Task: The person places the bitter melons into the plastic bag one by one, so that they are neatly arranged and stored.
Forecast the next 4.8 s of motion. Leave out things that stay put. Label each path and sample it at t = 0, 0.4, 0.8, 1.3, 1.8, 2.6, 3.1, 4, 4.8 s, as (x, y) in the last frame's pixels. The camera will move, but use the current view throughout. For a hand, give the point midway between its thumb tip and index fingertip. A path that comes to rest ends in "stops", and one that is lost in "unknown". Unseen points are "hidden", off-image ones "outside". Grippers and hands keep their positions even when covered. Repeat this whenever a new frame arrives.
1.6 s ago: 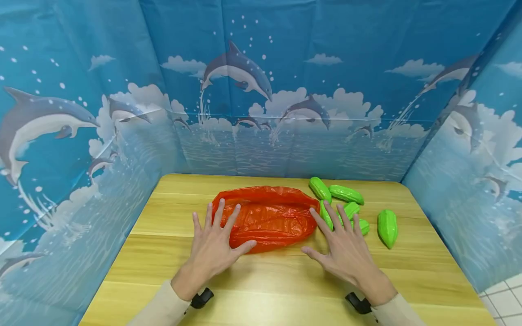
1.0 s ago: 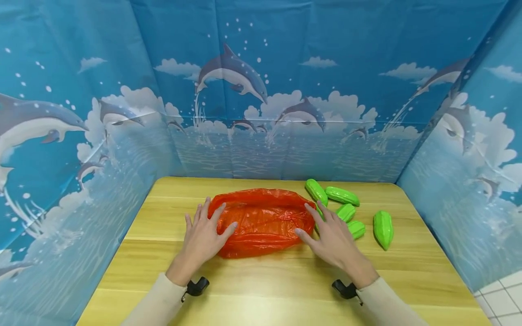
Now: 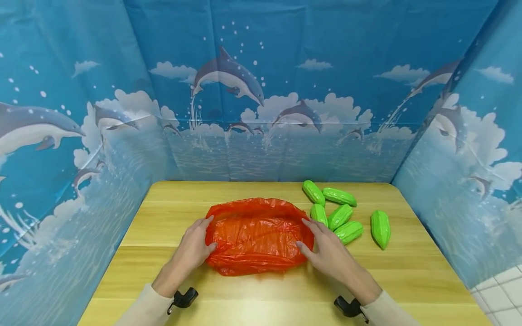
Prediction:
red plastic bag: (259, 236) (263, 237) (266, 245) stops
green bitter melon: (380, 229) (380, 229) (380, 228) (380, 227) (380, 228) (374, 212) (338, 209) (258, 227) (233, 246)
left hand: (222, 230) (225, 234) (227, 236) (227, 241) (227, 242) (229, 244) stops
right hand: (308, 229) (323, 219) (363, 212) (384, 215) (385, 216) (378, 203) (341, 201) (260, 214) (239, 233)

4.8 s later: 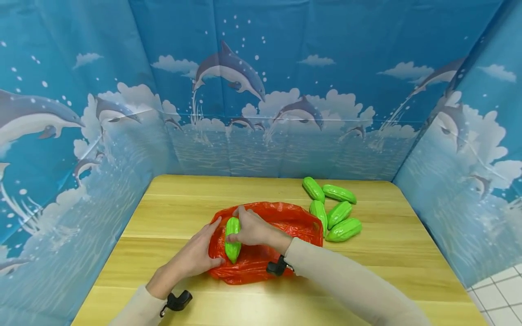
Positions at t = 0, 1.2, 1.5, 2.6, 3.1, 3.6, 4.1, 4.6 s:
right hand: (238, 227) (285, 187) (301, 185) (317, 184) stops

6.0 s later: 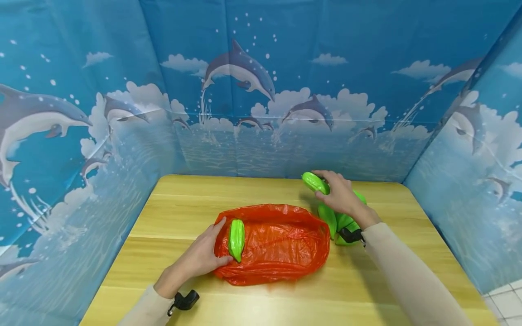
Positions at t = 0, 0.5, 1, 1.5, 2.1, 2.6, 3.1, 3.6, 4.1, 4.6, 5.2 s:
green bitter melon: (316, 184) (313, 188) (308, 193) (304, 196) (292, 205) (283, 217) (275, 225) (268, 231) (262, 235) (253, 238) (255, 240)
right hand: (321, 182) (318, 186) (312, 191) (308, 192) (294, 196) (286, 204) (279, 212) (271, 218) (265, 222) (264, 226) (273, 226)

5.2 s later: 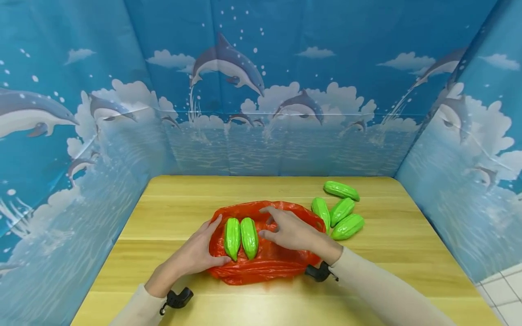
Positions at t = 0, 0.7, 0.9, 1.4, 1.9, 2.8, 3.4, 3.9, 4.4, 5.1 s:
right hand: (266, 223) (296, 201) (305, 197) (320, 192) (323, 194) (322, 198) (321, 200) (324, 199) (324, 195) (324, 193)

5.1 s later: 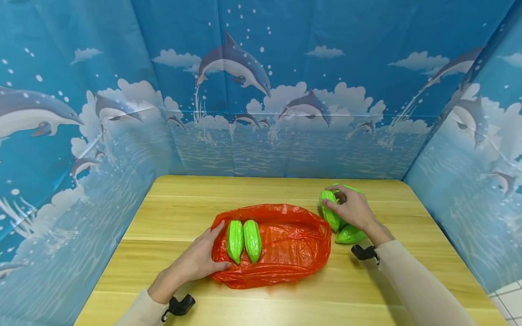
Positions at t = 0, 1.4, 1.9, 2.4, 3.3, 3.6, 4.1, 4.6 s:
green bitter melon: (330, 210) (333, 209) (334, 205) (333, 203) (322, 202) (314, 204) (305, 207) (296, 211)
right hand: (331, 195) (334, 194) (335, 190) (334, 188) (323, 186) (315, 188) (306, 190) (297, 195)

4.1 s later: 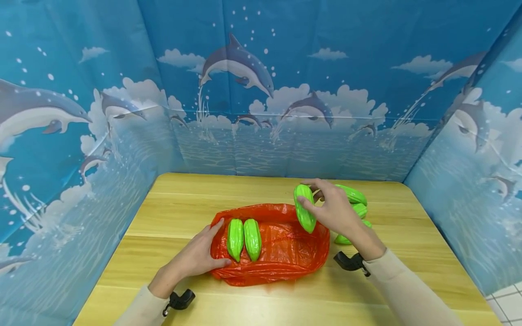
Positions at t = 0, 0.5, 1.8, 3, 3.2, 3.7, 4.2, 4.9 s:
green bitter melon: (305, 207) (296, 212) (277, 226) (271, 234) (271, 234) (272, 239) stops
right hand: (307, 191) (298, 195) (279, 210) (274, 218) (274, 218) (277, 220) (282, 218) (305, 199)

